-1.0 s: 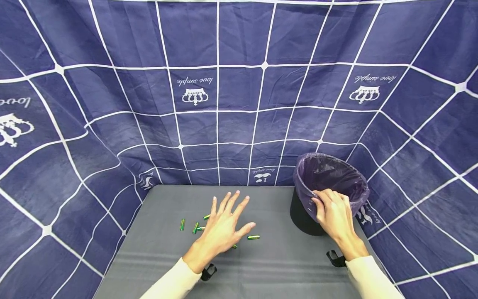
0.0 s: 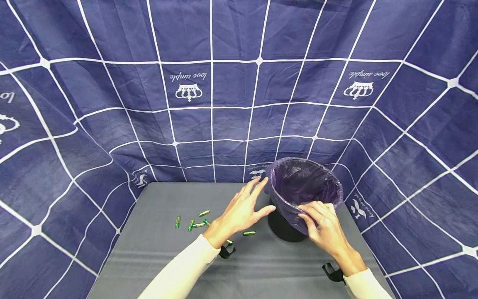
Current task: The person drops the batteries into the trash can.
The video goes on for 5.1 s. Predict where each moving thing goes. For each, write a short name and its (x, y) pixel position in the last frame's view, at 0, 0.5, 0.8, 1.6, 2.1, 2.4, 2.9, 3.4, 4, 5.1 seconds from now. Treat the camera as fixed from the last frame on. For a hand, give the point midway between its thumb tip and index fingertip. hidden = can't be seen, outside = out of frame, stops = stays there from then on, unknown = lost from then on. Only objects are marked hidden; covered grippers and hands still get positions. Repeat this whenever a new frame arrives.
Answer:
black trash can with purple liner: (300, 198) (293, 205) (287, 206) (277, 207) stops
left hand: (269, 194) (269, 194) (265, 197) (251, 199) (250, 194) (250, 193) (237, 199) (215, 211) (184, 219) (175, 226)
right hand: (298, 213) (292, 224) (289, 227) (277, 231) (291, 197) (294, 185) (294, 185) (295, 185) (295, 185) (295, 181)

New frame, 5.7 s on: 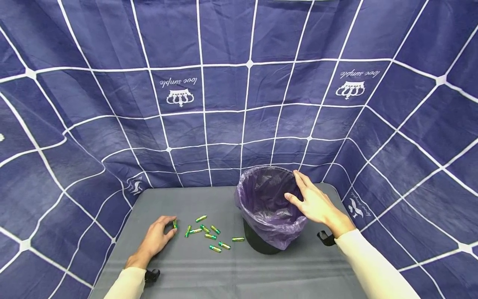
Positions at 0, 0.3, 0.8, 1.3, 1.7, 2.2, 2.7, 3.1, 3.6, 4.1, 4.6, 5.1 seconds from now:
green and gold battery: (175, 224) (181, 214) (198, 197) (227, 178) (249, 171) (257, 169) hidden hidden hidden hidden hidden hidden
left hand: (170, 226) (177, 216) (195, 198) (225, 178) (247, 170) (257, 169) (248, 173) (237, 178) (221, 185) (203, 201) (193, 225) (189, 235)

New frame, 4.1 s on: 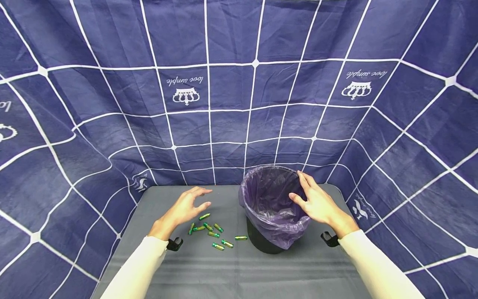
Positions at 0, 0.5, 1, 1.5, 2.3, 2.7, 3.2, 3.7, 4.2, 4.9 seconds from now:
green and gold battery: (191, 228) (191, 228) (191, 228) (191, 228) (191, 229) (191, 226) (193, 217) (203, 207) (217, 194) (241, 175)
left hand: (207, 200) (197, 222) (193, 233) (190, 234) (190, 234) (189, 230) (190, 220) (201, 210) (217, 197) (242, 177)

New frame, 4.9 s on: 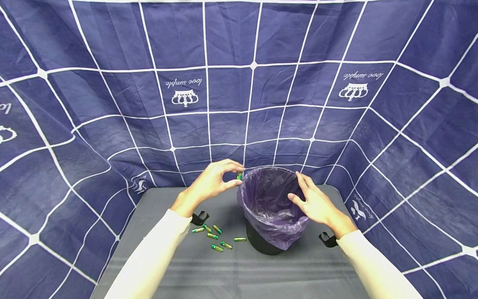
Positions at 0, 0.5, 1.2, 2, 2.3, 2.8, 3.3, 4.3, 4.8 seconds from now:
green and gold battery: (240, 176) (259, 169) (260, 187) hidden hidden hidden hidden hidden hidden
left hand: (240, 178) (260, 172) (263, 171) (248, 175) (241, 177) (227, 184) (215, 195) (202, 215) (202, 216)

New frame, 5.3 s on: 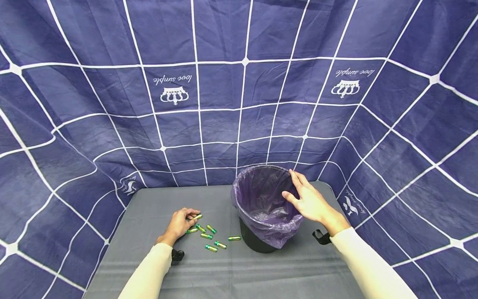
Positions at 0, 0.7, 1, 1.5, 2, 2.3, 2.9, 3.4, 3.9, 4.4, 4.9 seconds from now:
green and gold battery: (197, 217) (197, 217) (196, 217) (195, 211) (196, 205) (198, 201) (209, 190) (221, 182) (237, 179) (251, 174) (256, 173)
left hand: (194, 220) (194, 220) (193, 219) (192, 215) (192, 208) (195, 203) (208, 192) (221, 185) (239, 181) (253, 178) (259, 177)

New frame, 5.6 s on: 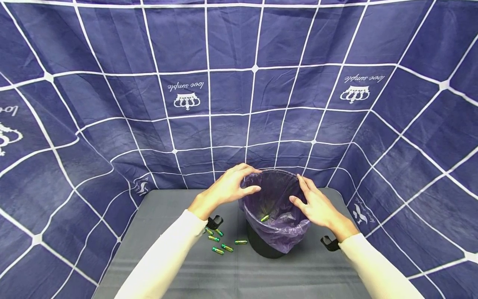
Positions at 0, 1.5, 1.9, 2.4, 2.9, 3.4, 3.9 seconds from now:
left hand: (258, 182) (204, 211) (196, 222) (192, 232) (197, 234) (197, 236) (196, 238)

